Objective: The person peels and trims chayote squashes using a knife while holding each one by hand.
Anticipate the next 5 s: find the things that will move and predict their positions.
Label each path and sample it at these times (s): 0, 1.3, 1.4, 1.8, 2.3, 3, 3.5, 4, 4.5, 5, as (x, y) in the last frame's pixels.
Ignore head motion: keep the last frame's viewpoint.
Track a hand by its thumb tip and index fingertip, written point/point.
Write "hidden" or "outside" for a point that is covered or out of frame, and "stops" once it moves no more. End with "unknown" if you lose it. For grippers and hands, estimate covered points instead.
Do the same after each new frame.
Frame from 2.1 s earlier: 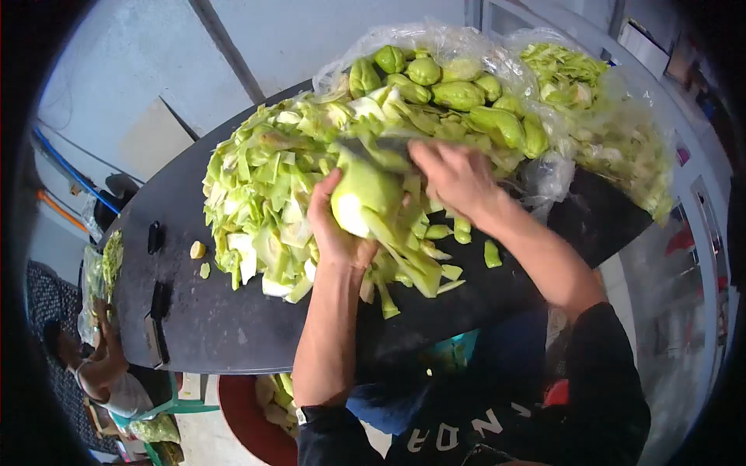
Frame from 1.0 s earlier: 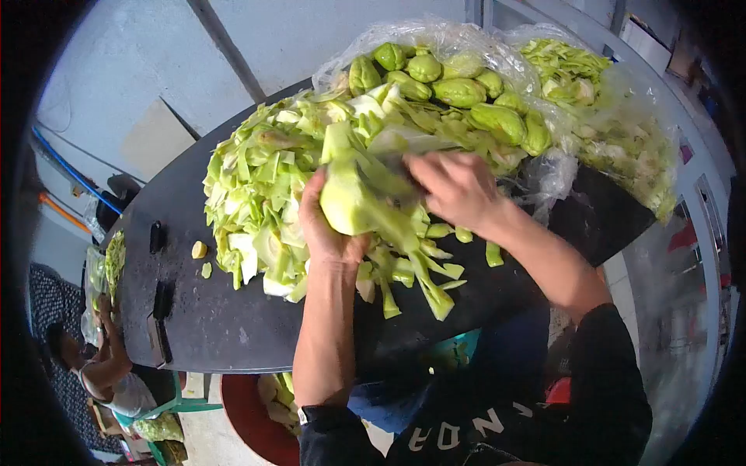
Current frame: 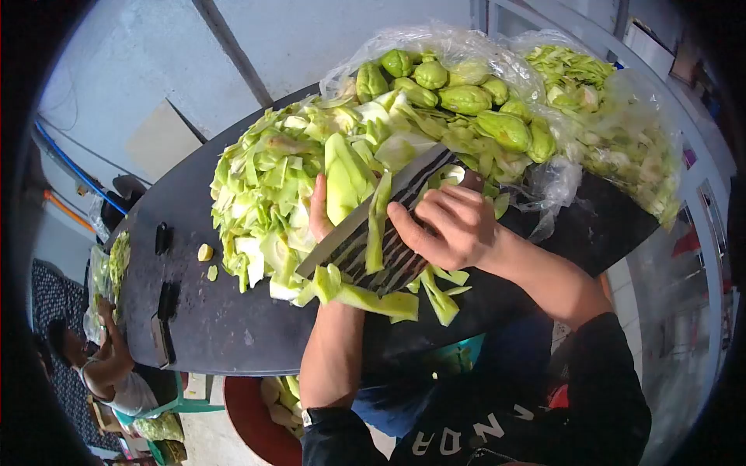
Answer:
cleaver with dark striped blade and wooden handle: (387, 227) (398, 166) (399, 195) (424, 140) (416, 142) (436, 139) (454, 81) (372, 182) (345, 215) (356, 211)
peeled pale green chayote: (347, 181) (350, 192) (348, 191) (356, 192) (339, 190) (385, 184) (363, 178) (340, 206) (324, 212) (328, 214)
left hand: (310, 185)/(346, 161) (311, 178)/(350, 157) (312, 176)/(349, 157) (315, 175)/(362, 158) (306, 171)/(333, 163) (402, 224)/(369, 147) (386, 208)/(336, 136) (297, 177)/(321, 164) (277, 186)/(299, 169) (281, 185)/(303, 173)
right hand: (414, 224)/(399, 210) (441, 176)/(433, 162) (441, 190)/(424, 175) (454, 162)/(451, 148) (458, 160)/(451, 145) (465, 159)/(433, 126) (457, 87)/(465, 80) (381, 214)/(398, 207) (360, 238)/(374, 237) (367, 237)/(385, 235)

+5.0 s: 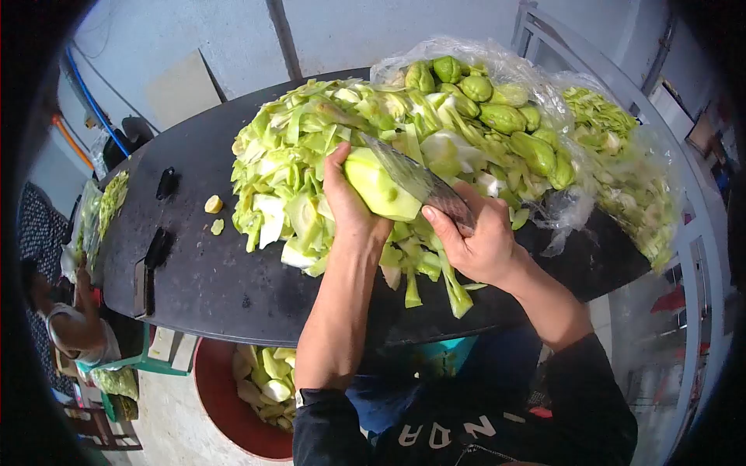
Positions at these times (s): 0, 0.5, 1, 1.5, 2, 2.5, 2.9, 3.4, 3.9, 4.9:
cleaver with dark striped blade and wooden handle: (422, 183) (430, 177) (426, 180) (445, 181) (443, 177) (478, 145) (485, 143) (484, 138) (465, 149) (445, 131)
peeled pale green chayote: (381, 184) (386, 186) (388, 186) (396, 193) (402, 193) (435, 180) (444, 176) (449, 173) (435, 166) (423, 155)
left hand: (344, 144)/(365, 139) (341, 148)/(365, 143) (353, 149)/(375, 146) (345, 158)/(355, 157) (354, 163)/(369, 161) (410, 167)/(409, 150) (436, 177)/(421, 152) (435, 169)/(426, 151) (415, 152)/(420, 154) (407, 151)/(403, 145)
right hand: (428, 209)/(443, 212) (434, 203)/(445, 204) (407, 228)/(429, 198) (416, 233)/(444, 209) (411, 229)/(426, 196) (450, 225)/(456, 171) (449, 217)/(460, 172) (452, 209)/(463, 166) (458, 188)/(469, 159) (448, 186)/(463, 181)

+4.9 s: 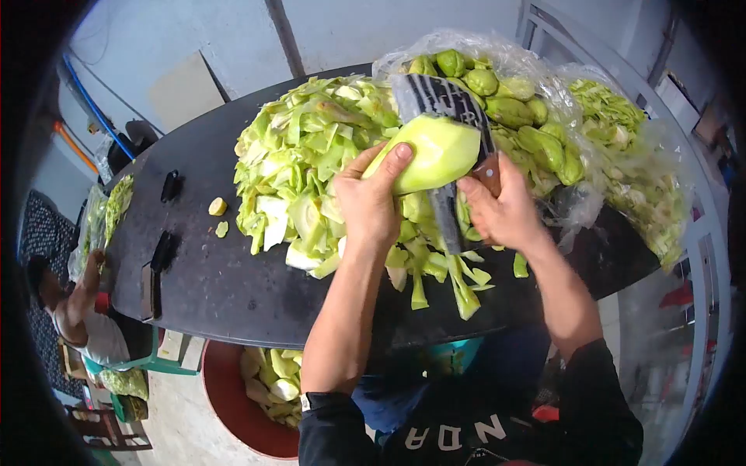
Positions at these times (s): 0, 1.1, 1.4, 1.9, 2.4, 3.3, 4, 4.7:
cleaver with dark striped blade and wooden handle: (449, 128) (433, 180) (434, 182) (442, 181) (441, 189) (472, 153) (505, 104) (435, 162)
peeled pale green chayote: (427, 154) (429, 169) (424, 159) (414, 152) (403, 165) (367, 151) (354, 143) (357, 155)
peeled chayote half: hidden hidden hidden hidden hidden (457, 105) (494, 132) (494, 132)
left hand: (410, 150)/(405, 144) (415, 160)/(415, 158) (407, 148)/(419, 146) (377, 143)/(408, 135) (389, 151)/(407, 145) (307, 149)/(356, 132) (314, 154)/(344, 121) (314, 144)/(347, 125)
right hand: (454, 185)/(469, 180) (454, 197)/(454, 171) (440, 197)/(447, 182) (437, 197)/(457, 197) (430, 214)/(453, 205) (469, 133)/(477, 139) (507, 104)/(517, 115) (468, 177)/(474, 192)

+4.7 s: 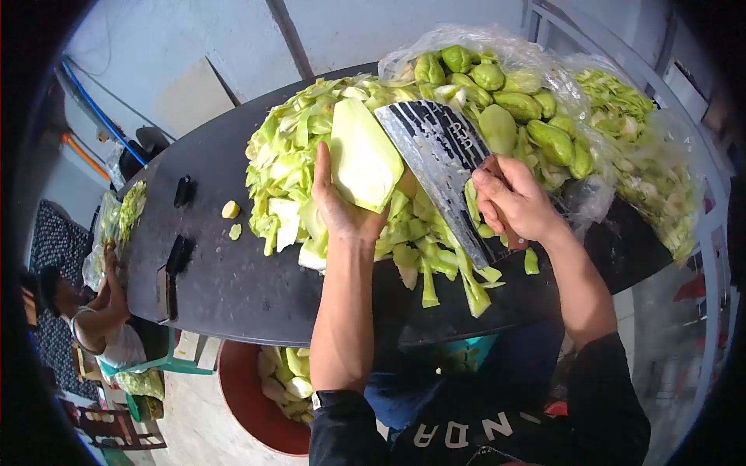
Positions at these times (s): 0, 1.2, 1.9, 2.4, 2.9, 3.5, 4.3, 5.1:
cleaver with dark striped blade and wooden handle: (441, 161) (395, 204) (402, 198) (377, 212) (439, 135) (461, 131) (471, 142) (443, 151)
peeled pale green chayote: (364, 156) (360, 156) (365, 159) (361, 163) (356, 165) (371, 126) (359, 94) (364, 143)
left hand: (320, 147)/(352, 126) (347, 162)/(345, 141) (325, 163)/(341, 151) (319, 170)/(338, 155) (318, 156)/(333, 145) (447, 133)/(315, 104) (428, 109)/(322, 68) (314, 125)/(358, 108)
right hand: (474, 175)/(481, 190) (443, 205)/(438, 199) (445, 208)/(441, 198) (431, 209)/(427, 203) (474, 163)/(470, 147) (492, 165)/(486, 145) (493, 170)/(494, 154) (473, 177)/(484, 189)

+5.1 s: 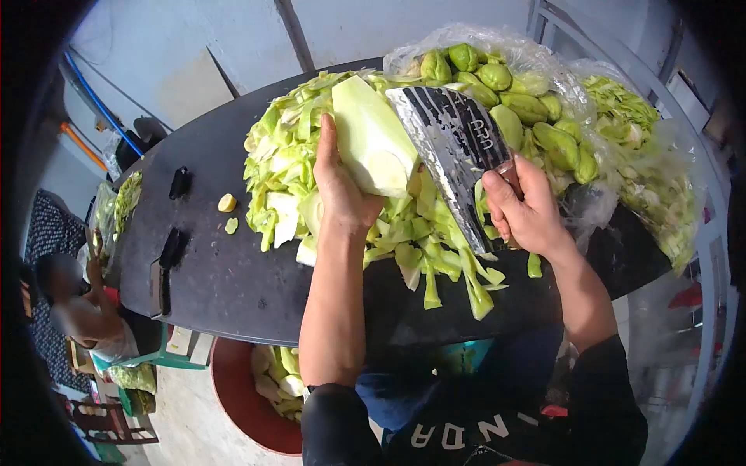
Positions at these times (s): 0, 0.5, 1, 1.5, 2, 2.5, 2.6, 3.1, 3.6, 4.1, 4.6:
cleaver with dark striped blade and wooden handle: (455, 149) (461, 149) (465, 141) (457, 140) (417, 122) (361, 213) (360, 213) (354, 199) (354, 197) (352, 194) (354, 176)
peeled pale green chayote: (372, 137) (388, 143) (409, 151) (424, 165) (343, 148) (309, 164) (311, 164) (340, 160) (343, 157) (348, 154) (359, 150)
left hand: (320, 117)/(366, 101) (343, 122)/(387, 109) (364, 129)/(407, 115) (378, 133)/(429, 120) (283, 150)/(319, 109) (258, 181)/(290, 135) (259, 182)/(292, 136) (312, 167)/(329, 136) (314, 164)/(330, 134) (318, 159)/(338, 133) (308, 149)/(354, 120)
right hand: (485, 177)/(494, 190) (486, 172)/(494, 184) (485, 172)/(495, 185) (482, 168)/(488, 183) (461, 170)/(475, 159) (419, 230)/(408, 214) (420, 230)/(411, 216) (416, 224)/(408, 207) (414, 226)/(406, 206) (413, 224)/(403, 204) (414, 221)/(408, 197)

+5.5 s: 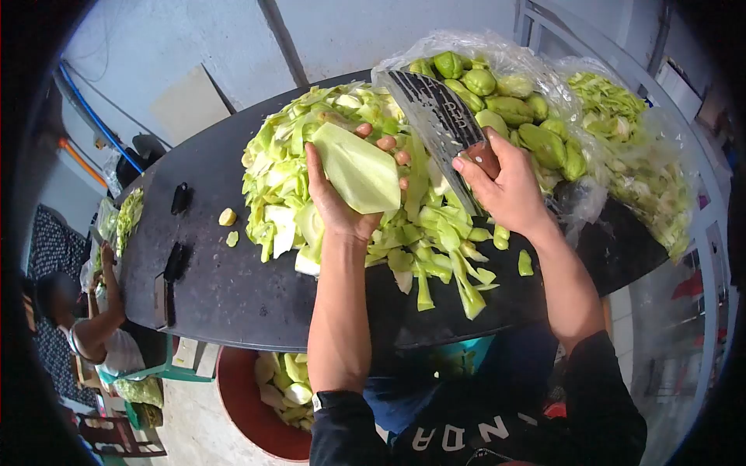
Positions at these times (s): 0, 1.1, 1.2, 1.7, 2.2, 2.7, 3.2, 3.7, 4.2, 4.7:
cleaver with dark striped blade and wooden handle: (443, 126) (493, 100) (490, 101) (504, 98) (564, 122) (556, 111) (578, 116) (578, 114) (521, 113) (398, 178)
peeled pale green chayote: (357, 168) (658, 307) (646, 305) (494, 243) (262, 398) hidden hidden hidden hidden hidden
peeled chayote half: (492, 126) (492, 126) (492, 126) (492, 126) (492, 126) (492, 126) (491, 134) (491, 141) (422, 123) (357, 124)
left hand: (304, 145)/(366, 129) (606, 331)/(608, 238) (598, 342)/(602, 242) (513, 312)/(485, 208) (258, 389)/(264, 385) (221, 347)/(222, 343) (509, 151)/(506, 113) (506, 138)/(488, 98) (384, 123)/(419, 127) (335, 133)/(362, 124)
right hand: (458, 160)/(470, 158) (500, 133)/(510, 141) (499, 136)/(511, 144) (512, 129)/(522, 138) (568, 145)/(570, 153) (566, 134)/(569, 140) (577, 144)/(579, 148) (579, 144)/(582, 148) (536, 155)/(545, 151) (449, 187)/(428, 159)

